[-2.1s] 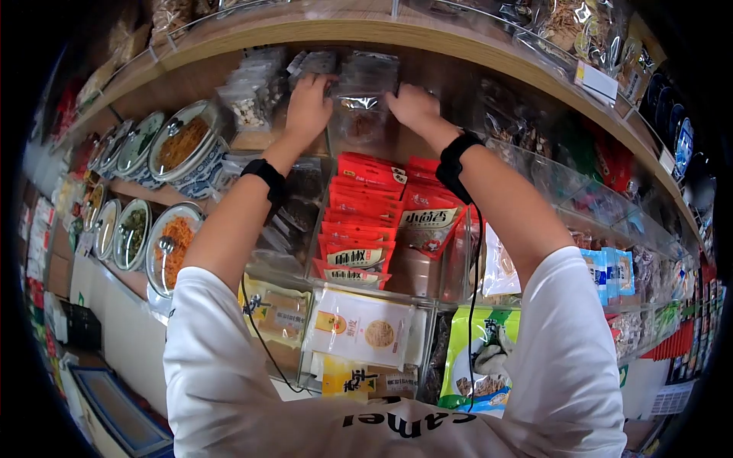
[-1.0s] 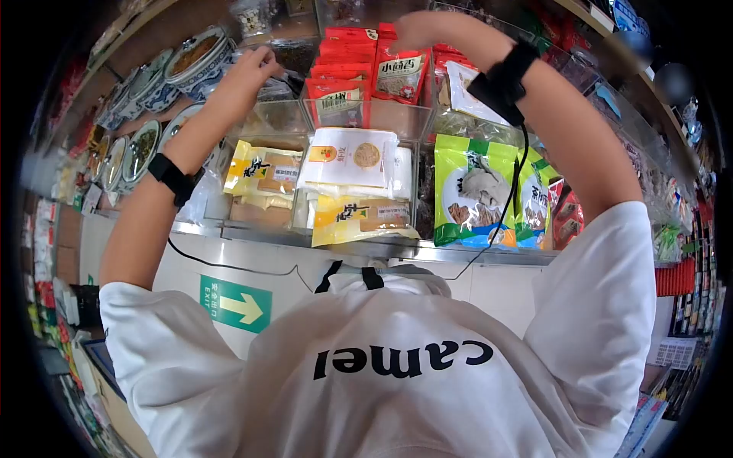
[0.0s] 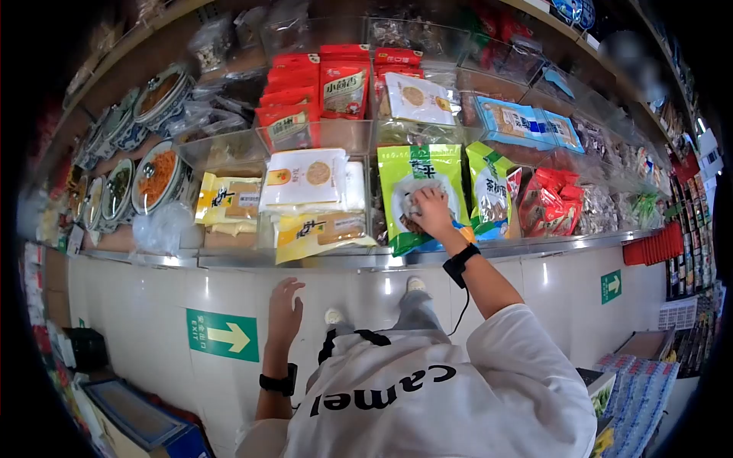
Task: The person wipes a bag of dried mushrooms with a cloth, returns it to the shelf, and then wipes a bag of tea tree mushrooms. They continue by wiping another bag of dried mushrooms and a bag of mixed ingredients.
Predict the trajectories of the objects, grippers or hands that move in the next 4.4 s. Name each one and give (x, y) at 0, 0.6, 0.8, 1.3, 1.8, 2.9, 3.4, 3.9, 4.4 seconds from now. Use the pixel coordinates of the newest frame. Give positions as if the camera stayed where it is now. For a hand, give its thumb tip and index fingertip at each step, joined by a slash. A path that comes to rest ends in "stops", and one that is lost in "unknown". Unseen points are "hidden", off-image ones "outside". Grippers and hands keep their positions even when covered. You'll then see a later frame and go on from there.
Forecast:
gray cloth: (415, 204) (444, 164) (437, 173) (437, 180) (387, 182) (431, 259) (414, 254) (489, 261) (505, 243)
left hand: (297, 298)/(301, 284) (434, 224)/(435, 203) (432, 225)/(432, 204) (433, 233)/(428, 203) (424, 250)/(393, 222) (411, 248)/(385, 220) (402, 268)/(395, 244) (400, 269)/(391, 241) (402, 235)/(403, 211)
right hand: (414, 213)/(416, 199) (451, 167)/(455, 149) (437, 183)/(441, 164) (445, 177)/(444, 160) (392, 187)/(389, 170) (456, 269)/(435, 254) (432, 266)/(416, 248) (500, 262)/(493, 245) (516, 237)/(518, 222)

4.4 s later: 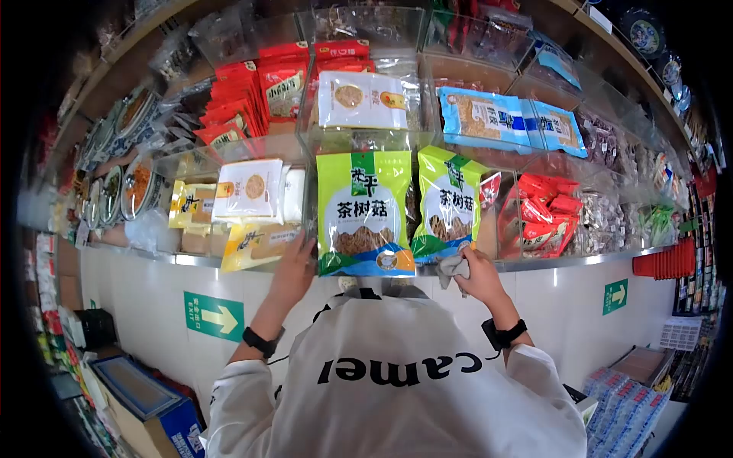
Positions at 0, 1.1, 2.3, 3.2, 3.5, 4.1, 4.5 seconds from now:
gray cloth: (454, 270) (473, 216) (467, 189) (441, 186) (437, 204) (441, 197) (431, 169)
clear bag of mixed dried ingredients: hidden (341, 9) (330, 4) (396, 120) (391, 145) (392, 143) (380, 120)
left hand: (310, 263)/(312, 238) (324, 2)/outside outside (370, 136)/(363, 120) (368, 169)/(356, 139) (379, 180)/(371, 139) (357, 120)/(365, 122)
right hand: (455, 272)/(462, 254) (472, 220)/(481, 205) (467, 195)/(475, 180) (445, 178)/(447, 123) (442, 201)/(434, 167) (443, 196)/(435, 160) (432, 173)/(427, 139)

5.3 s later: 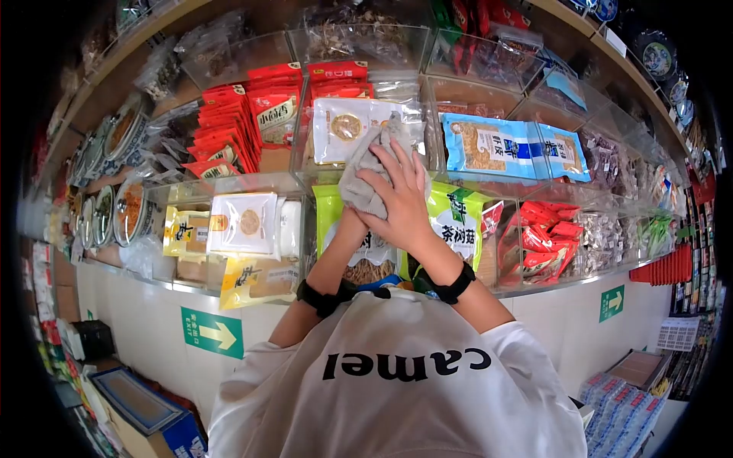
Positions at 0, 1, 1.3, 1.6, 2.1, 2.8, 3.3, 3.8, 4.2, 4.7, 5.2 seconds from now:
gray cloth: (372, 172) (389, 170) (411, 163) (420, 146) (433, 171) (441, 175) (460, 177) (449, 182) (442, 189) (468, 177) (469, 185)
clear bag of mixed dried ingredients: (395, 172) (394, 219) (400, 215) (401, 212) (395, 210) (389, 203) (407, 199) (384, 181) (396, 190) (420, 180) (422, 180)
left hand: (372, 182)/(367, 162) (375, 185)/(388, 182) (398, 185)/(401, 187) (393, 181)/(396, 179) (367, 173)/(387, 176) (338, 161)/(365, 156) (369, 165)/(387, 170) (347, 164)/(364, 163) (368, 166)/(376, 169) (395, 186)/(398, 179) (393, 191)/(393, 201)
right hand: (361, 206)/(362, 171) (377, 186)/(397, 158) (404, 171)/(425, 155) (411, 162)/(440, 141) (432, 185)/(431, 164) (426, 181)/(433, 166) (443, 179)/(449, 172) (469, 178)/(462, 159) (432, 185)/(432, 178) (460, 171)/(456, 169) (471, 167)/(469, 165)

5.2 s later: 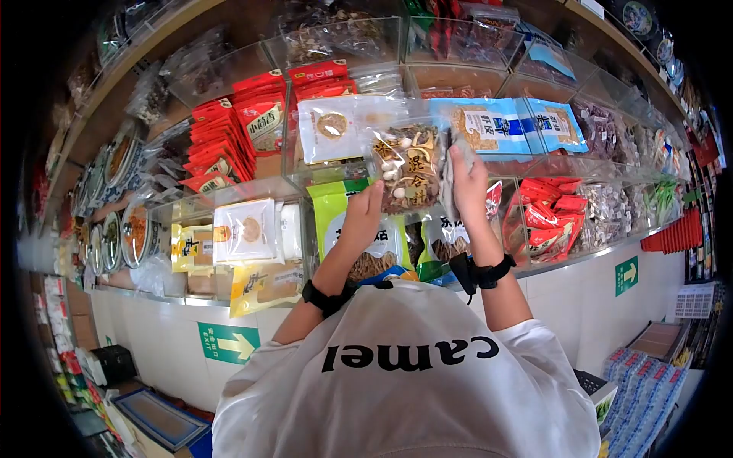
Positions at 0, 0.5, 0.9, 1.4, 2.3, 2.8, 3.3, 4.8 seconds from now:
gray cloth: (456, 166) (371, 163) (372, 190) (378, 194) (421, 196) (444, 194) (483, 165) (427, 217)
clear bag of mixed dried ingredients: (408, 166) (391, 135) (379, 136) (366, 130) (369, 131) (381, 145) (400, 162) (377, 148)
left hand: (379, 181)/(382, 191) (359, 168)/(374, 163) (352, 165)/(366, 168) (338, 161)/(358, 156) (368, 165)/(367, 148) (407, 175)/(397, 158) (407, 188)/(399, 167) (361, 156)/(371, 156)
right hand: (455, 147)/(455, 146) (381, 205)/(370, 171) (379, 226)/(371, 193) (399, 225)/(386, 198) (415, 171)/(416, 159) (444, 166)/(441, 159) (516, 150)/(493, 141) (442, 171)/(415, 173)

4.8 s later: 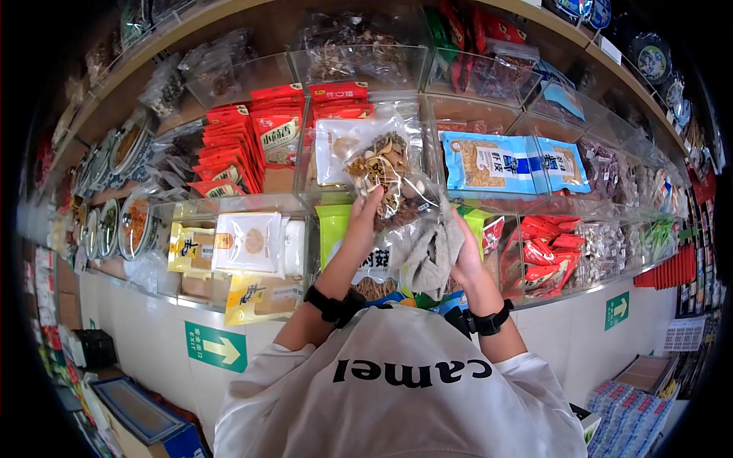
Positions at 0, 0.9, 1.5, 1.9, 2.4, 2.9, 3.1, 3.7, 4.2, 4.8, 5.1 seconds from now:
gray cloth: (435, 252) (476, 253) (477, 256) (475, 251) (483, 250) (482, 246) (476, 240) (471, 236) (467, 235) (473, 246) (493, 271)
clear bag of mixed dried ingredients: (392, 177) (339, 134) (342, 139) stops
clear bag of mixed dried ingredients: hidden hidden hidden hidden hidden hidden hidden (332, 50) (332, 35) (327, 27) (316, 25)
left hand: (378, 186)/(386, 185) (339, 134)/(314, 118) (332, 159)/(302, 135) (292, 211)/(260, 183) (317, 105)/(305, 50) (321, 40)/(328, 24) (325, 39)/(326, 26) (345, 49)/(335, 26) (342, 31)/(332, 9) (341, 26)/(337, 3) (337, 27)/outside
right hand: (455, 209)/(428, 208) (496, 235)/(491, 222) (496, 235)/(492, 228) (495, 231)/(487, 223) (499, 233)/(493, 223) (498, 229)/(494, 222) (493, 224)/(489, 218) (487, 219)/(485, 216) (484, 214)/(481, 211) (494, 230)/(491, 222) (511, 256)/(507, 243)

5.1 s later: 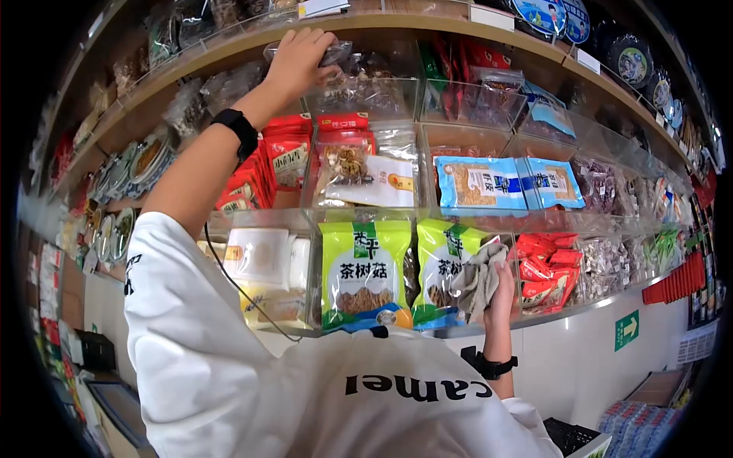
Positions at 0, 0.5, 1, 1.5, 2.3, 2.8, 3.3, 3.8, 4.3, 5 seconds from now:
gray cloth: (481, 278) (451, 283) (436, 267) (427, 279) (385, 304) (421, 302) (330, 302) (372, 292) (335, 303) (325, 300)
clear bag of mixed dried ingredients: (318, 62) (337, 162) (362, 259) (372, 289) (346, 317) (322, 306) (324, 316) (330, 313) (320, 315) (309, 315)
left hand: (335, 64)/(332, 40) (333, 151)/(312, 132) (346, 247)/(330, 237) (353, 275)/(328, 253) (339, 295)/(342, 292) (301, 279)/(316, 281) (317, 299)/(320, 296) (322, 297)/(326, 295) (313, 293)/(318, 294) (298, 288)/(311, 290)
right hand: (497, 263)/(494, 252) (468, 265)/(462, 253) (442, 252)/(453, 232) (420, 275)/(430, 264) (377, 308)/(383, 295) (411, 301)/(422, 292) (328, 308)/(337, 295) (360, 291)/(375, 284) (333, 306)/(342, 298) (325, 303)/(336, 298)

